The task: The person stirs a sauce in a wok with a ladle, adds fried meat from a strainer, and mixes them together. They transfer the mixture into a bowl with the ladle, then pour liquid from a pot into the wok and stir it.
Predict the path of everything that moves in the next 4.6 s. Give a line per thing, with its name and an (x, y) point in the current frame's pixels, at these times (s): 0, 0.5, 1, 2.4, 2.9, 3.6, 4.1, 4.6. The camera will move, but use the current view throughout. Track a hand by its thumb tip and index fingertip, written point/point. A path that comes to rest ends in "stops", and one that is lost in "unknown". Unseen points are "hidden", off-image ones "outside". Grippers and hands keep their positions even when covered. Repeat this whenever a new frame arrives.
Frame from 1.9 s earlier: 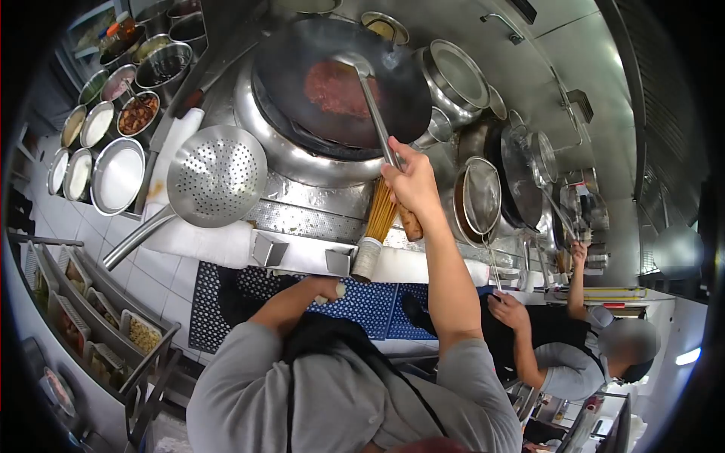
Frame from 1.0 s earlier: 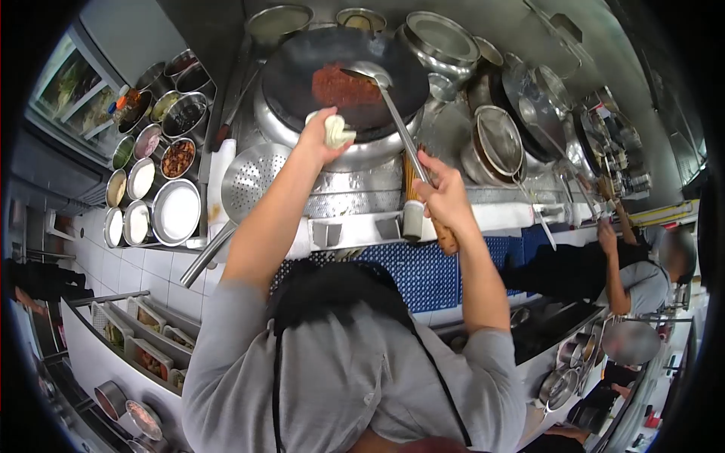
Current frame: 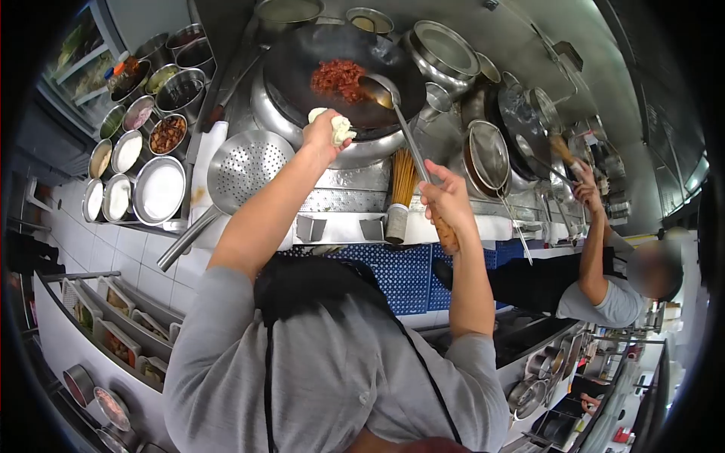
steel ladle with wooden handle: (412, 147) (422, 20) outside (399, 134) (404, 141) (387, 102) (383, 112) (373, 116)
folded white cloth: (336, 128) (287, 176) (225, 215) (326, 177) (336, 146) (333, 130) stops
left hand: (339, 117)/(341, 120) (288, 155)/(302, 162) (219, 204)/(236, 201) (331, 154)/(338, 157) (335, 133)/(341, 135) (336, 112)/(338, 119) stops
right hand: (425, 186)/(428, 165) (428, 63)/(437, 39) outside (419, 178)/(419, 151) (421, 195)/(424, 167) (385, 130)/(394, 113) (385, 140)/(392, 122) (379, 146)/(384, 125)

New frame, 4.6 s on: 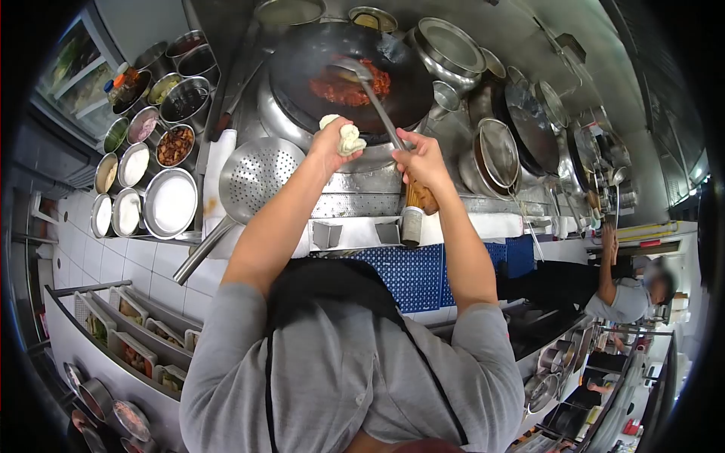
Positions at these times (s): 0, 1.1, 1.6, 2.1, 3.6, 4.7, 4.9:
black wok: (351, 79) (364, 91) (362, 91) (354, 80) (369, 100) (404, 119) (401, 120)
steel ladle with wooden handle: (386, 121) (402, 156) (421, 131) (396, 111) (421, 157) (408, 193) (389, 196)
folded white cloth: (347, 137) (350, 140) (351, 159) (347, 136) (357, 166) (327, 195) (322, 189)
left hand: (349, 120)/(351, 125) (348, 132)/(355, 132) (350, 144)/(354, 143) (349, 120)/(352, 126) (352, 149)/(359, 150) (337, 183)/(338, 181) (332, 179)/(334, 174)
right hand: (394, 152)/(398, 130) (425, 196)/(422, 169) (431, 175)/(434, 147) (397, 146)/(405, 121) (435, 202)/(435, 175) (424, 204)/(400, 200) (399, 206)/(380, 200)

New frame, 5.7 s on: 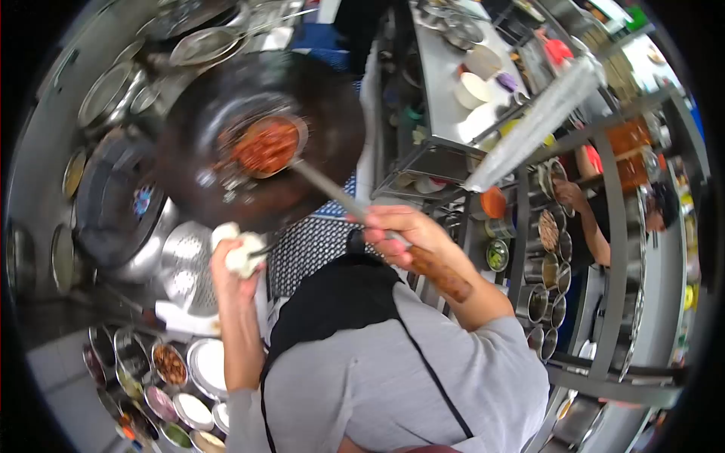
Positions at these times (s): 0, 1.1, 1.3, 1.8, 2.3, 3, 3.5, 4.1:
black wok: (261, 140) (412, 65) (406, 55) (389, 52) (382, 55) (375, 54) (355, 52) (344, 60)
steel ladle with wooden handle: (347, 202) (484, 96) (498, 90) (474, 115) (481, 113) (447, 84) (380, 80) (351, 82)
folded white cloth: (241, 253) (368, 107) (359, 92) (334, 85) (332, 89) (334, 92) (319, 96) (328, 98)
left hand: (235, 238)/(238, 231) (370, 94)/(372, 96) (363, 81)/(365, 84) (340, 74)/(342, 77) (336, 78)/(337, 81) (339, 80)/(340, 82) (324, 83)/(325, 86) (332, 87)/(330, 89)
right hand: (373, 217)/(357, 219) (499, 111)/(484, 105) (507, 100)/(497, 97) (466, 123)/(468, 128) (470, 125)/(476, 125) (456, 103)/(448, 102) (395, 101)/(389, 92) (359, 92)/(354, 96)

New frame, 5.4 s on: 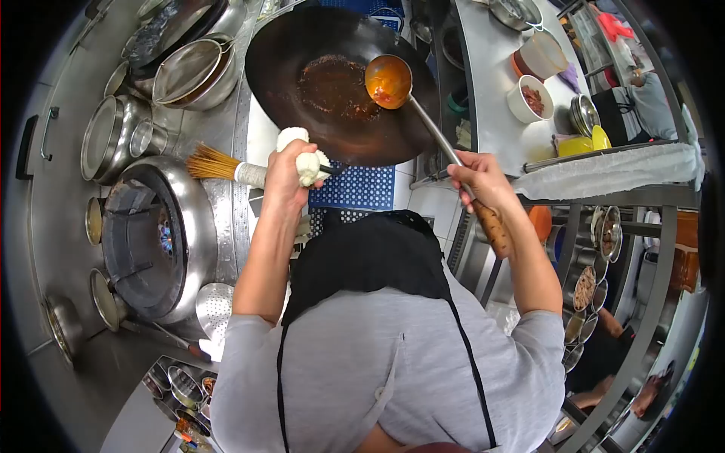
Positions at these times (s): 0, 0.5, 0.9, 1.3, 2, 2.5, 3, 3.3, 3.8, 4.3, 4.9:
black wok: (342, 86) (357, 89) (403, 68) (420, 71) (421, 77) (407, 85) (193, 151) (137, 241) (130, 254) stops
steel ladle with wooden handle: (442, 143) (392, 131) (538, 137) (541, 153) (540, 154) (525, 133) (277, 10) (194, 207) (79, 202) (89, 216) (87, 226)
folded white cloth: (307, 163) (308, 160) (330, 136) (348, 132) (356, 133) (346, 159) (219, 275) (184, 303) (171, 270) (181, 268) (162, 243)
left hand: (310, 142)/(312, 144) (309, 139)/(312, 142) (333, 115)/(337, 115) (355, 109)/(357, 113) (363, 113)/(364, 114) (348, 136)/(348, 136) (203, 265)/(207, 253) (169, 298)/(171, 294) (159, 270)/(161, 268) (168, 271)/(176, 267) (169, 237)/(154, 250)
right hand: (449, 167)/(441, 161) (435, 159)/(409, 153) (541, 172)/(532, 161) (525, 181)/(540, 175) (521, 174)/(523, 169) (526, 184)/(518, 172) (316, 115)/(299, 89) (248, 227)/(265, 223) (98, 201)/(99, 197) (91, 222)/(90, 220) (86, 224)/(88, 224)

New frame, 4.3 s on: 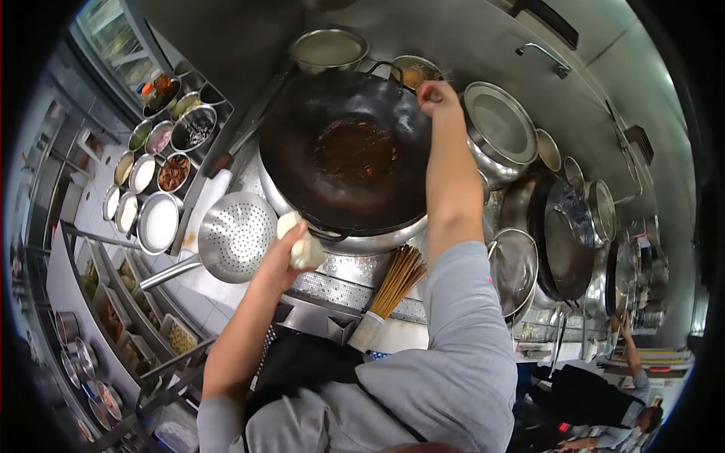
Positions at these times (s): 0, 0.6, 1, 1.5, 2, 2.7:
steel ladle with wooden handle: (428, 88) (418, 83) (441, 79) (444, 92) (516, 137) (503, 72)
folded white cloth: (302, 246) (335, 254) stops
left hand: (304, 229)/(308, 229) (339, 265)/(332, 239) (347, 261)/(335, 237) stops
right hand: (419, 88)/(422, 88) (420, 83)/(419, 86) (440, 92)/(441, 97) (442, 109)/(444, 112) (523, 132)/(521, 133) (497, 84)/(499, 89)

